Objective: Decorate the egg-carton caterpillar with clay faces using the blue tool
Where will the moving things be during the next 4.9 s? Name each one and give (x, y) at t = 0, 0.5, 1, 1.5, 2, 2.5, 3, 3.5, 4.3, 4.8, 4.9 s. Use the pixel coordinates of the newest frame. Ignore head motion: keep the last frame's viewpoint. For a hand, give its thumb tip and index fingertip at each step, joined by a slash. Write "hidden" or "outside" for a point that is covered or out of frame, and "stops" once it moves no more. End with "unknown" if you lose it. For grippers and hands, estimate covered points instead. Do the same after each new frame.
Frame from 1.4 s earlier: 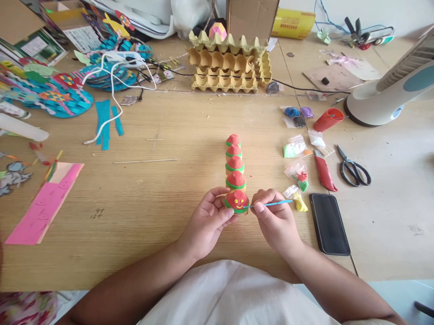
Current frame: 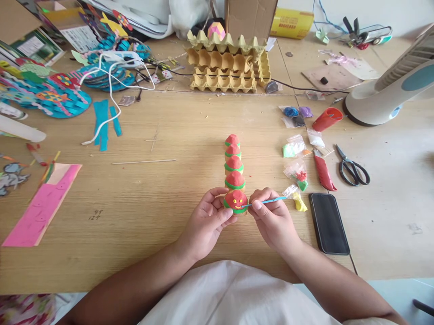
thin blue sculpting tool: (266, 201) (269, 198) (269, 197) (275, 192) (263, 206) (263, 210) (263, 220) (265, 216) (270, 212) (266, 217) (265, 222)
left hand: (233, 204)/(228, 189) (232, 203)/(227, 189) (237, 208)/(237, 186) (227, 199)/(230, 185) (234, 211)/(239, 206) (235, 219)/(237, 221) (234, 218)/(244, 218) (234, 219)/(242, 215) (233, 216)/(240, 208) (241, 221)/(243, 208) (241, 220)/(244, 211)
right hand: (256, 197)/(259, 203) (265, 192)/(268, 201) (266, 190)/(269, 200) (275, 184)/(276, 190) (259, 197)/(259, 215) (252, 208)/(239, 211) (241, 228)/(240, 224) (243, 218)/(243, 223) (247, 208)/(246, 219) (245, 208)/(242, 223) (241, 215)/(241, 226)

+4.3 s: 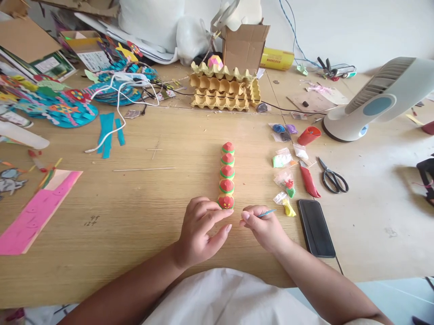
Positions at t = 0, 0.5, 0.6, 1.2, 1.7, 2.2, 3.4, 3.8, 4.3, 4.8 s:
thin blue sculpting tool: (261, 215) (258, 219) (256, 223) (256, 220) (263, 214) (260, 216) (257, 216) stops
tiny piece of yellow clay: hidden (236, 217) (236, 218) (235, 219) (242, 217) (237, 216) (234, 218) (234, 220) (233, 224) (234, 226)
left hand: (228, 219)/(234, 210) (235, 223)/(237, 211) (235, 222)/(237, 213) (230, 217)/(237, 213) (228, 217)/(235, 208) (230, 217)/(236, 208) (230, 216)/(235, 212) (229, 214)/(235, 211) (232, 220)/(238, 216) (235, 224)/(238, 221)
right hand: (240, 211)/(240, 223) (238, 211)/(236, 226) (235, 217)/(235, 229) (234, 220)/(231, 224) (244, 206)/(242, 221) (240, 214)/(238, 221) (237, 215)/(234, 216) (235, 220)/(235, 224) (236, 221)/(234, 226) (236, 223)/(234, 227)

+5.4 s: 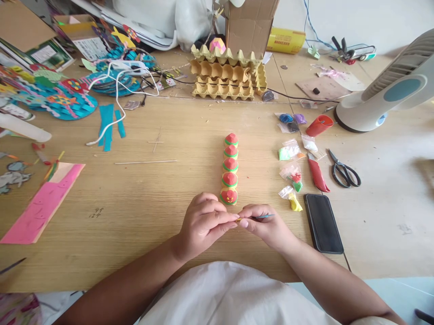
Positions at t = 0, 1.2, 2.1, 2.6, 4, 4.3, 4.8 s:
left hand: (237, 217)/(240, 214) (236, 216)/(239, 215) (236, 217)/(240, 218) (234, 214)/(239, 216) (236, 218)/(240, 218) (235, 218)/(240, 209) (233, 213)/(239, 205)
right hand: (239, 221)/(235, 222) (235, 225)/(237, 222) (239, 220)/(239, 222) (235, 222)/(237, 221) (238, 222)/(236, 219) (241, 214)/(241, 218) (242, 209)/(239, 210)

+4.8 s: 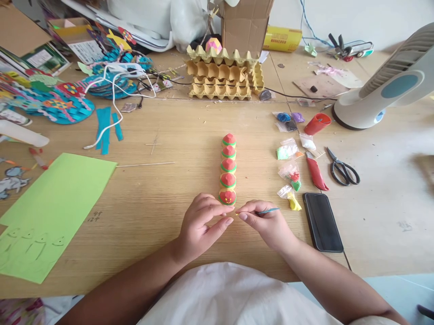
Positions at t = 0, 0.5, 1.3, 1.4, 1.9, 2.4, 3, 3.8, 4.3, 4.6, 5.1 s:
thin blue sculpting tool: (263, 212) (264, 214) (262, 217) (261, 219) (253, 221) (251, 219) (248, 200) (257, 198) stops
tiny piece of yellow clay: (237, 213) (238, 214) (236, 213) (235, 213) (236, 209) (233, 208) hidden hidden hidden (236, 197) (237, 198)
left hand: (231, 214)/(236, 206) (231, 213)/(237, 206) (231, 213)/(237, 206) (231, 213)/(238, 206) (232, 213)/(239, 205) (232, 208)/(238, 200) (237, 196)/(244, 184) (230, 198)/(238, 188) (230, 198)/(238, 190) (234, 200)/(238, 189) (233, 197)/(237, 188)
right hand: (240, 209)/(238, 211) (240, 210)/(237, 217) (239, 209)/(242, 221) (238, 210)/(241, 223) (236, 206)/(233, 212) (232, 206)/(230, 207) (228, 193)/(231, 206) (236, 192)/(237, 198) (241, 190)/(237, 202) (238, 193)/(236, 196) (239, 191)/(237, 201)

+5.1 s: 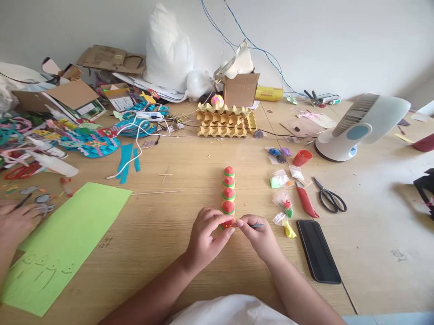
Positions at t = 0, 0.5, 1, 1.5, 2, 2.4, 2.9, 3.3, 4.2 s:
tiny piece of yellow clay: (235, 224) (231, 228) (230, 228) (229, 230) (230, 228) (229, 231) stops
left hand: (232, 223)/(235, 215) (229, 226)/(232, 221) (227, 225)/(231, 224) (231, 231)/(233, 222) (226, 227)/(231, 225) (226, 231)/(232, 223) (228, 232)/(232, 227) (228, 230)/(232, 226) (226, 227)/(229, 227)
right hand: (237, 217)/(235, 227) (232, 224)/(231, 233) (232, 225)/(228, 231) (231, 225)/(229, 229) (231, 225)/(229, 228) (232, 224)/(231, 226) (231, 227)/(232, 233) (230, 228)/(231, 232) (230, 227)/(229, 229)

